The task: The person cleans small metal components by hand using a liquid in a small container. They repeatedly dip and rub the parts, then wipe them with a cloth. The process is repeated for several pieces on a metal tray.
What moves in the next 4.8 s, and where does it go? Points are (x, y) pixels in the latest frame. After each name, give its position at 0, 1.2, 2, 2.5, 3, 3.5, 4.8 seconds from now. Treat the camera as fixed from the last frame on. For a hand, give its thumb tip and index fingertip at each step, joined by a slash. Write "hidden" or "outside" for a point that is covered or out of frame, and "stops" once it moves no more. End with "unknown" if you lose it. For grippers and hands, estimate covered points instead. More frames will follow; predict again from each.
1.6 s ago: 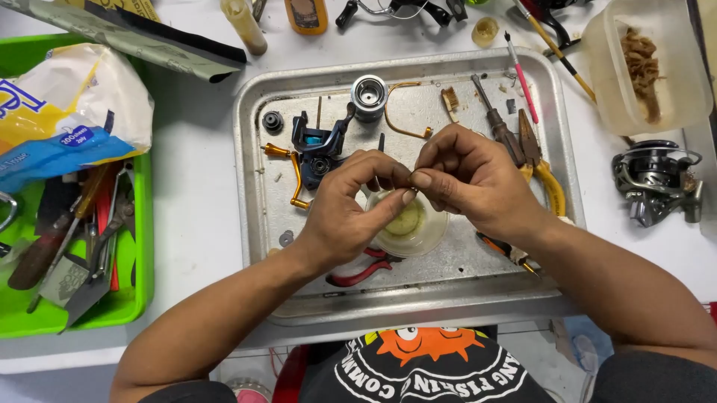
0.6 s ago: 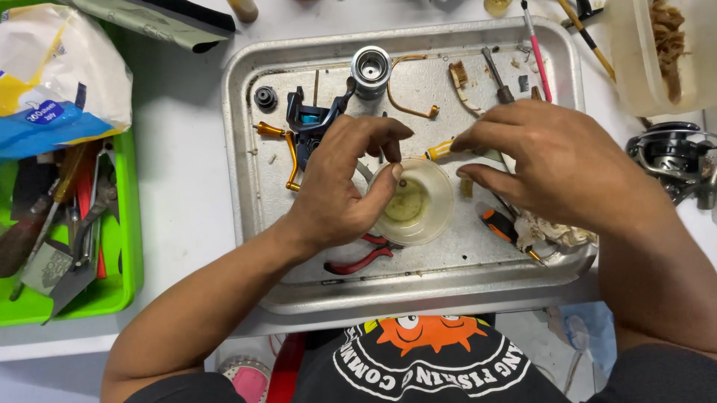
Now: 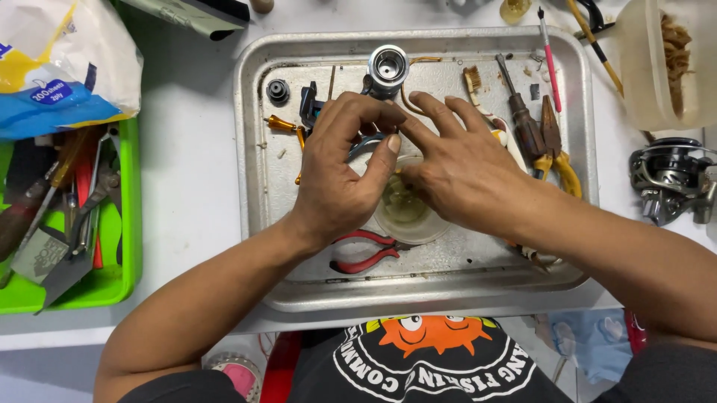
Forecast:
small dark metal ring: hidden (416, 166) (428, 160) (421, 154) (416, 155) (433, 165) (437, 160)
small brown piece of sandpaper: hidden hidden (436, 168) (461, 174) (490, 182) (490, 182) (484, 165)
left hand: (391, 139)/(398, 124) (411, 171)/(420, 139) (425, 167)/(421, 164) (418, 152)/(418, 155) (413, 149)/(414, 154) (429, 166)/(423, 171) (428, 166)/(427, 165)
right hand: (409, 182)/(423, 191) (438, 179)/(435, 169) (448, 174)/(433, 155) (467, 166)/(463, 142) (458, 175)/(456, 151) (436, 175)/(436, 164) (491, 172)/(495, 160)

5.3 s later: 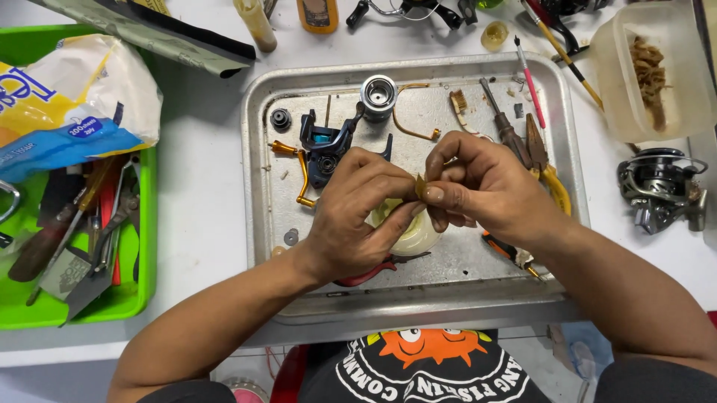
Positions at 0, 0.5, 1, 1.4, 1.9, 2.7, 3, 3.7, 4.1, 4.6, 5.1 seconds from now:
small brown piece of sandpaper: (421, 187) (418, 191) (419, 192) (420, 193) (418, 191) (416, 186) (417, 184) (414, 183) (419, 180) (417, 179) (435, 164)
left hand: (425, 205)/(422, 191) (416, 201)/(413, 190) (423, 204)/(418, 195) (423, 204)/(419, 193) (425, 203)/(420, 194) (423, 207)/(418, 194) (420, 203)/(415, 196) (423, 203)/(415, 196) (412, 195)/(408, 194) (411, 194)/(408, 195) (396, 170)/(400, 176)
right hand: (426, 193)/(434, 184) (421, 194)/(433, 189) (423, 197)/(434, 190) (422, 197)/(436, 191) (421, 195)/(435, 189) (418, 192)/(433, 188) (419, 192)/(433, 186) (417, 191)/(430, 188) (419, 186)/(431, 186) (418, 188)/(430, 185) (437, 161)/(441, 160)

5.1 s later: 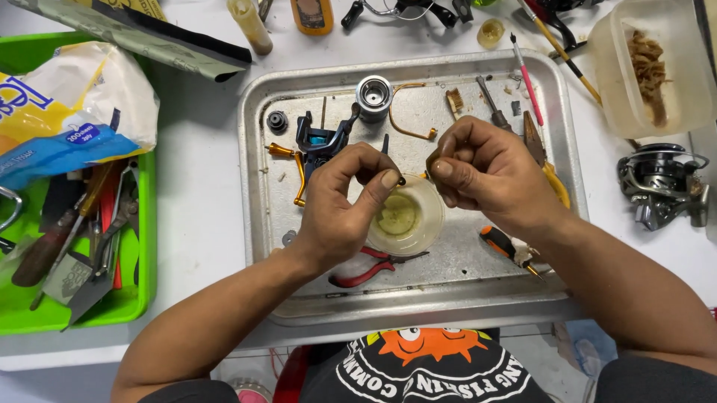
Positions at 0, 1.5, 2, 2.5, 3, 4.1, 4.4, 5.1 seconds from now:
small brown piece of sandpaper: (431, 165) (415, 182) (409, 197) (410, 197) (411, 195) (413, 197) (412, 199) (413, 193)
left hand: (393, 171)/(397, 177) (412, 185)/(415, 186) (417, 199)/(417, 201) (416, 200)/(416, 198) (417, 199)/(417, 201) (408, 190)/(411, 193) (410, 193)/(411, 194) (412, 194)/(413, 196)
right hand: (434, 162)/(438, 160) (417, 186)/(426, 173) (414, 198)/(420, 181) (410, 196)/(422, 184) (410, 191)/(425, 186) (414, 194)/(428, 186) (414, 193)/(428, 185) (413, 188)/(428, 182)

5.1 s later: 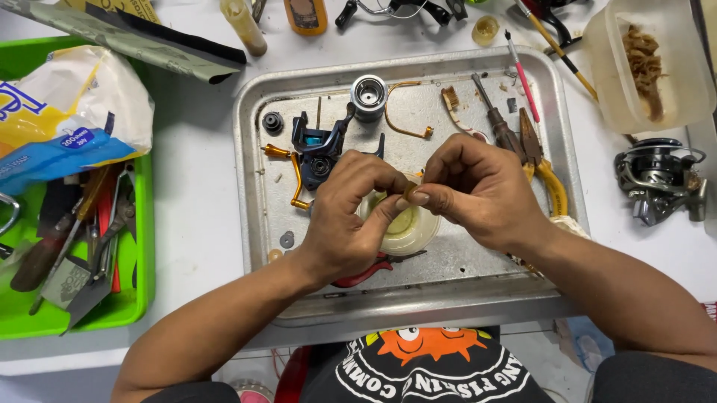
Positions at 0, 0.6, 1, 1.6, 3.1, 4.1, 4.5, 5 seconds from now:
small brown piece of sandpaper: (409, 193) (409, 194) (407, 192) (406, 195) (419, 174) (413, 184) (413, 192) (410, 197)
left hand: (409, 193)/(409, 196) (414, 197)/(413, 197) (404, 191)/(407, 193) (412, 193)/(412, 196) (398, 182)/(397, 181) (416, 196)/(417, 191) (406, 198)/(411, 197) (414, 206)/(416, 206)
right hand: (409, 188)/(424, 182) (410, 190)/(424, 184) (409, 189)/(424, 183) (407, 192)/(421, 184) (417, 172)/(435, 168) (417, 185)/(429, 178) (412, 190)/(426, 182) (409, 194)/(421, 186)

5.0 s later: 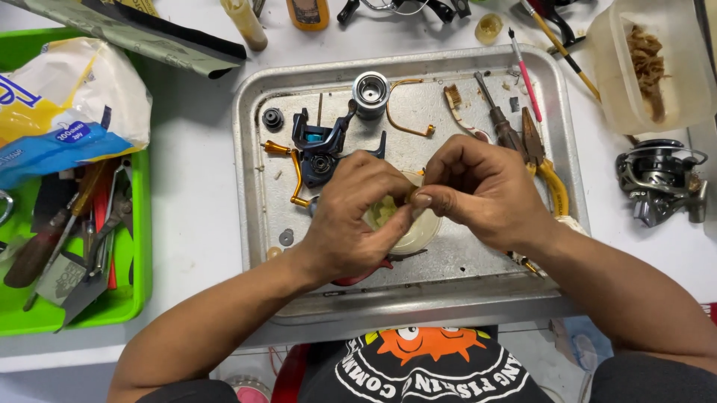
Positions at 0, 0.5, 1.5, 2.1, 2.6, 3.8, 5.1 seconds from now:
small brown piece of sandpaper: (413, 196) (412, 194) (415, 182) (411, 191) (412, 184) (409, 199) (419, 174)
left hand: (417, 205)/(420, 205) (422, 201)/(419, 201) (405, 186)/(405, 182) (424, 207)/(425, 202) (423, 205)/(422, 201) (412, 195)/(412, 200) (412, 188)/(419, 178)
right hand: (413, 192)/(424, 185) (411, 191)/(424, 183) (415, 181)/(429, 177) (414, 187)/(425, 180) (414, 182)/(426, 179) (412, 194)/(426, 189) (418, 176)/(435, 173)

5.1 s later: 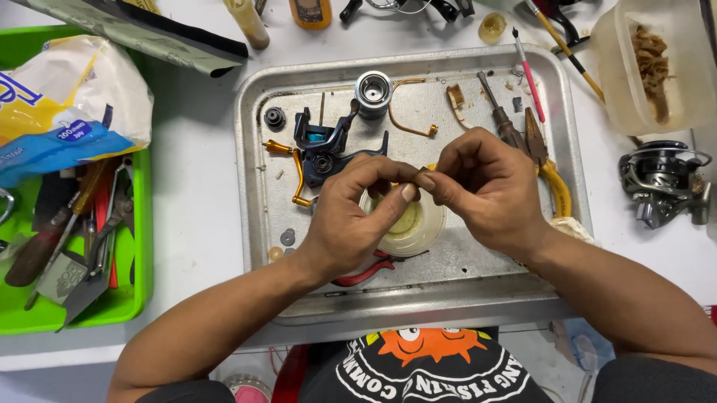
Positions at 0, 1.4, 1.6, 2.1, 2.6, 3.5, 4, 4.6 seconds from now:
small brown piece of sandpaper: (421, 175) (414, 197) stops
left hand: (414, 189)/(422, 178) (418, 200)/(419, 201) (422, 200)/(421, 202) (424, 200)/(422, 202) (420, 198)/(421, 202) (414, 198)/(415, 199) (420, 200)/(421, 200) (411, 194)/(415, 197)
right hand: (421, 176)/(438, 174) (413, 196)/(428, 188) stops

